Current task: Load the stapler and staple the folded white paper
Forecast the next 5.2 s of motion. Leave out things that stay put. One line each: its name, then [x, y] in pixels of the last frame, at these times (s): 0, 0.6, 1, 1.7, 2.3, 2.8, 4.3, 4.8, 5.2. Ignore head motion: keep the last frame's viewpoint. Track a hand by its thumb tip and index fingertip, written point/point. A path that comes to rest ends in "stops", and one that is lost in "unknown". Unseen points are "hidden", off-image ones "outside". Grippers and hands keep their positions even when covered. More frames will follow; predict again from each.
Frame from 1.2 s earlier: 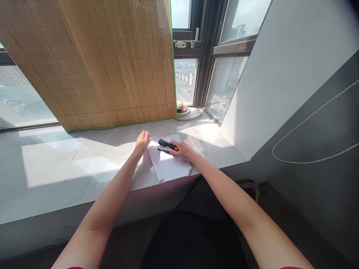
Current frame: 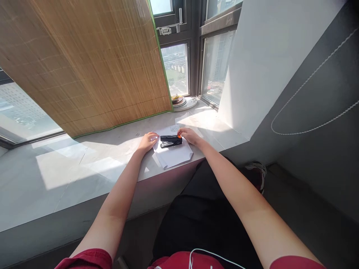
black stapler with orange button: [171, 141] [171, 141] [171, 141] [171, 141] [163, 130] [161, 134] [172, 141] stops
left hand: [156, 139]/[160, 138] [156, 139]/[159, 137] [156, 139]/[160, 138] [154, 140]/[159, 138] [148, 129]/[153, 134] unknown
right hand: [181, 135]/[178, 136] [178, 138]/[175, 138] [177, 137]/[176, 134] [173, 134]/[174, 132] [170, 133]/[161, 132] [166, 136]/[160, 137] [186, 120]/[181, 119] [191, 121]/[188, 118] [190, 128]/[186, 127]

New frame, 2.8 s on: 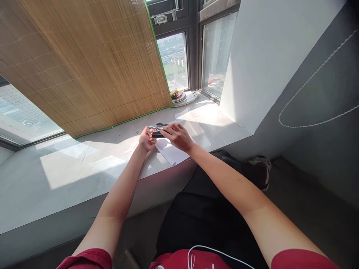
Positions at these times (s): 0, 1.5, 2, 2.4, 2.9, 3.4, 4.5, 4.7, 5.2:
black stapler with orange button: [160, 131] [172, 137] [172, 137] [172, 137] [172, 137] [169, 136] stops
right hand: [165, 133]/[159, 134] [186, 116]/[181, 115] [192, 116]/[188, 113] [190, 123]/[186, 123] [186, 126]/[183, 126] [170, 140]/[168, 137] stops

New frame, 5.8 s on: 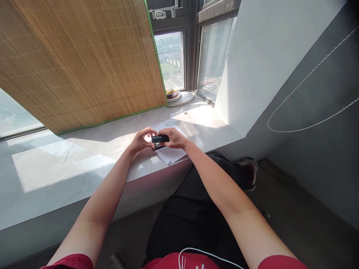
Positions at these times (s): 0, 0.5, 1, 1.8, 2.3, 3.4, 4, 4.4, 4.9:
black stapler with orange button: [160, 140] [182, 119] [189, 122] [186, 127] [184, 128] [184, 130] stops
left hand: [158, 147]/[156, 136] [152, 126]/[151, 123] [151, 127]/[153, 129] [175, 143]/[180, 135] [175, 150]/[182, 139] stops
right hand: [162, 144]/[157, 140] [182, 122]/[179, 117] [192, 124]/[187, 121] [182, 129]/[179, 125] [180, 128]/[177, 127] [180, 128]/[178, 128] [180, 130]/[178, 130] stops

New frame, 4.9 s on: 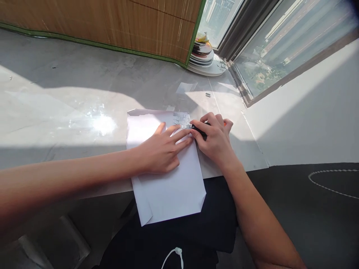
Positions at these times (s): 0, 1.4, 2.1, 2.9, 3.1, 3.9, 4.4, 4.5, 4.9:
black stapler with orange button: [201, 131] [227, 124] [227, 124] [227, 124] [227, 124] [215, 120] [158, 122] [152, 121] [161, 123]
folded white paper: [166, 167] [166, 167] [166, 167] [166, 167] [166, 167] [166, 167] [166, 167] [166, 167] [169, 152]
left hand: [177, 155]/[193, 140] [174, 147]/[185, 135] [174, 147]/[185, 134] [174, 147]/[185, 135] [175, 147]/[186, 136] [178, 135]/[184, 129] [105, 84]/[110, 92] [93, 81]/[83, 97] [92, 79]/[76, 93]
right hand: [194, 128]/[190, 124] [201, 131]/[186, 129] [202, 130]/[189, 130] [203, 132]/[190, 134] [203, 132]/[191, 134] [219, 126]/[221, 114] [166, 129]/[160, 116] [157, 132]/[152, 119] [170, 136]/[165, 120]

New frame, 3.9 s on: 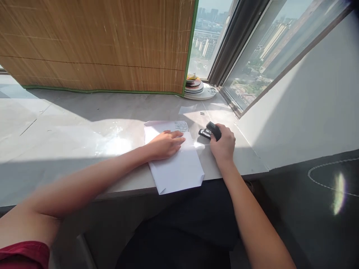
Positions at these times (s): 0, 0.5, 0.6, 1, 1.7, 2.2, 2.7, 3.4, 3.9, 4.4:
black stapler with orange button: [211, 132] [164, 137] [160, 137] [167, 137] [200, 135] [200, 135] [200, 135] [195, 135] [124, 142] [118, 142]
folded white paper: [174, 157] [174, 157] [174, 157] [172, 155] [205, 145] [205, 145] [205, 145] [198, 148] [125, 156] [160, 153]
left hand: [180, 146]/[185, 141] [130, 115]/[132, 120] [123, 114]/[116, 124] [123, 113]/[113, 122] [131, 120]/[130, 129] [129, 121]/[129, 129] unknown
right hand: [214, 136]/[214, 127] [169, 141]/[165, 132] [163, 144]/[160, 134] [173, 147]/[168, 134] [232, 140]/[227, 146] [231, 141]/[226, 145] [227, 136]/[224, 144] [189, 123]/[188, 117] [117, 127]/[122, 119] [169, 115]/[169, 126]

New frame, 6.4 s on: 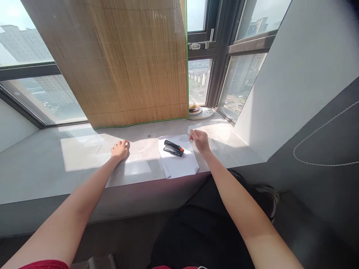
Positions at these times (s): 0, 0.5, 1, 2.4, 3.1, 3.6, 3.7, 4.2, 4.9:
black stapler with orange button: [173, 148] [173, 148] [177, 148] [176, 148] [168, 147] [178, 142] [177, 144] [176, 146] [175, 149]
left hand: [127, 146]/[129, 144] [146, 147]/[149, 146] [172, 155]/[168, 147] [172, 156]/[166, 147] [147, 141]/[159, 135] [146, 144]/[152, 137] [144, 144]/[152, 139] [149, 142]/[158, 139] [149, 136]/[151, 136]
right hand: [191, 131]/[190, 139] [186, 140]/[189, 143] [182, 151]/[180, 146] [182, 145]/[183, 143] [175, 148]/[167, 149] [179, 145]/[179, 141] [177, 148]/[179, 144] [164, 149]/[160, 149] [204, 130]/[200, 130]

